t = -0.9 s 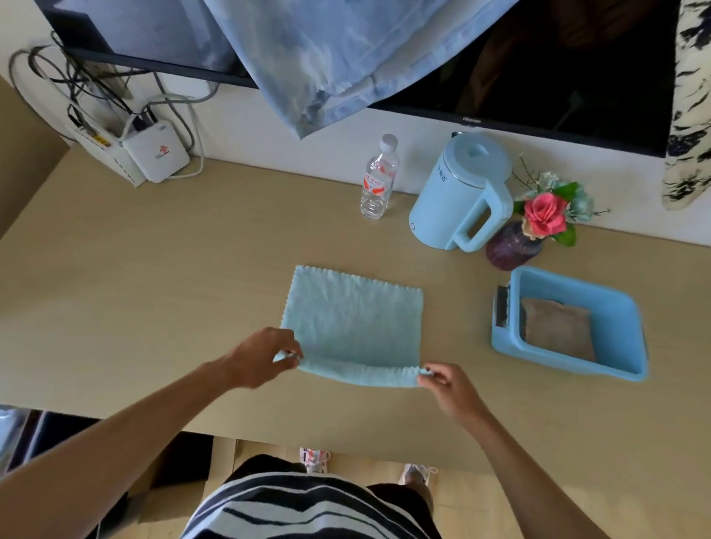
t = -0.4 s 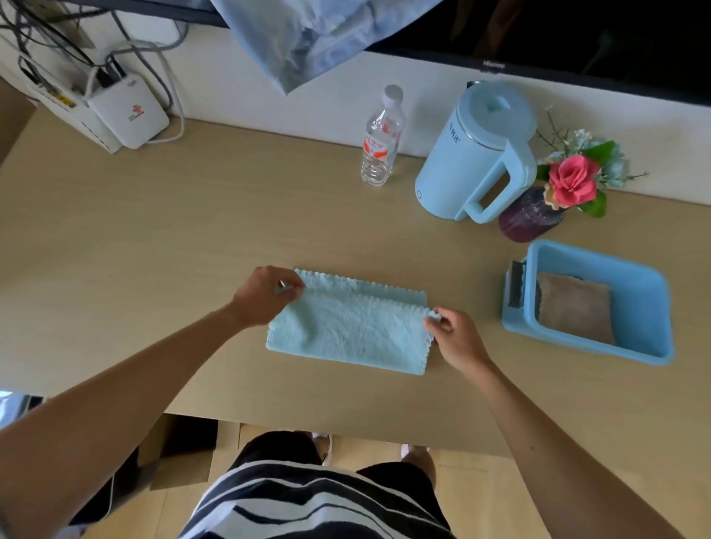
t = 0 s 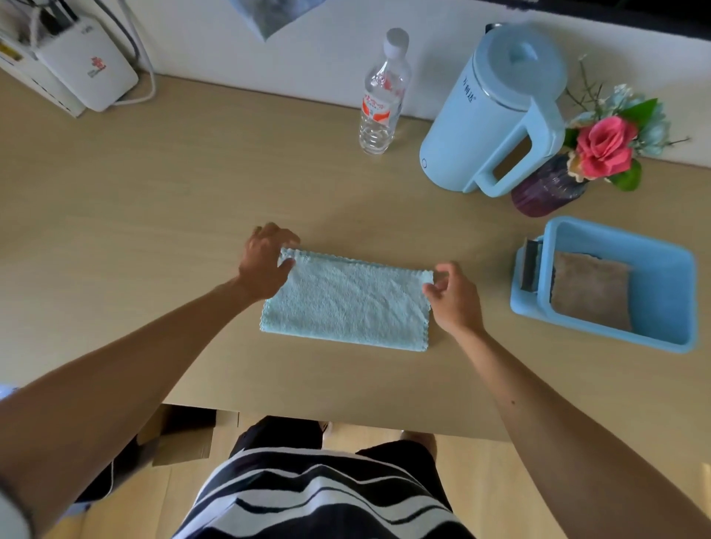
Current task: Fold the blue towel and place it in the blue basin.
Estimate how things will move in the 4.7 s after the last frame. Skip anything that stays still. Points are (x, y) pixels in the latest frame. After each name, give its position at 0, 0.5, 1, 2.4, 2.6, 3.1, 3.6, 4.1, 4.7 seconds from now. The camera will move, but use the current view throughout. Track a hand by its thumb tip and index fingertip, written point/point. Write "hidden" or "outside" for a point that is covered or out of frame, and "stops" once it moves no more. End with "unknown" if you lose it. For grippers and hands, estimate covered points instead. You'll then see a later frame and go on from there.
light blue towel: (349, 300) (358, 286) (363, 314) (378, 327) (379, 322) (376, 318) (378, 319) (382, 323) (406, 308)
left hand: (287, 259)/(294, 247) (338, 316)/(341, 274) (316, 358)/(341, 350) (356, 317)/(352, 312) (356, 314)/(348, 295) (346, 326)/(338, 293) (357, 346)/(361, 301) (377, 318)/(373, 276) (402, 310)/(400, 292)
right hand: (428, 285)/(437, 278) (395, 343)/(397, 313) (397, 401)/(372, 370) (405, 320)/(406, 315) (408, 305)/(407, 306) (406, 296)/(410, 294) (377, 352)/(389, 335) (409, 361)/(423, 340) (430, 338)/(454, 319)

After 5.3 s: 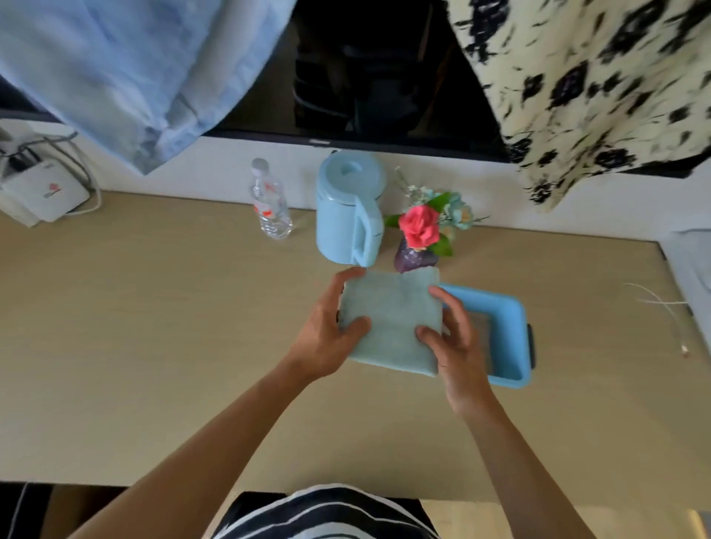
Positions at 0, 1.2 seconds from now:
light blue towel: (392, 319) (458, 336)
left hand: (366, 320)/(362, 275) (446, 363)/(444, 319)
right hand: (416, 333)/(424, 293) (487, 352)/(480, 333)

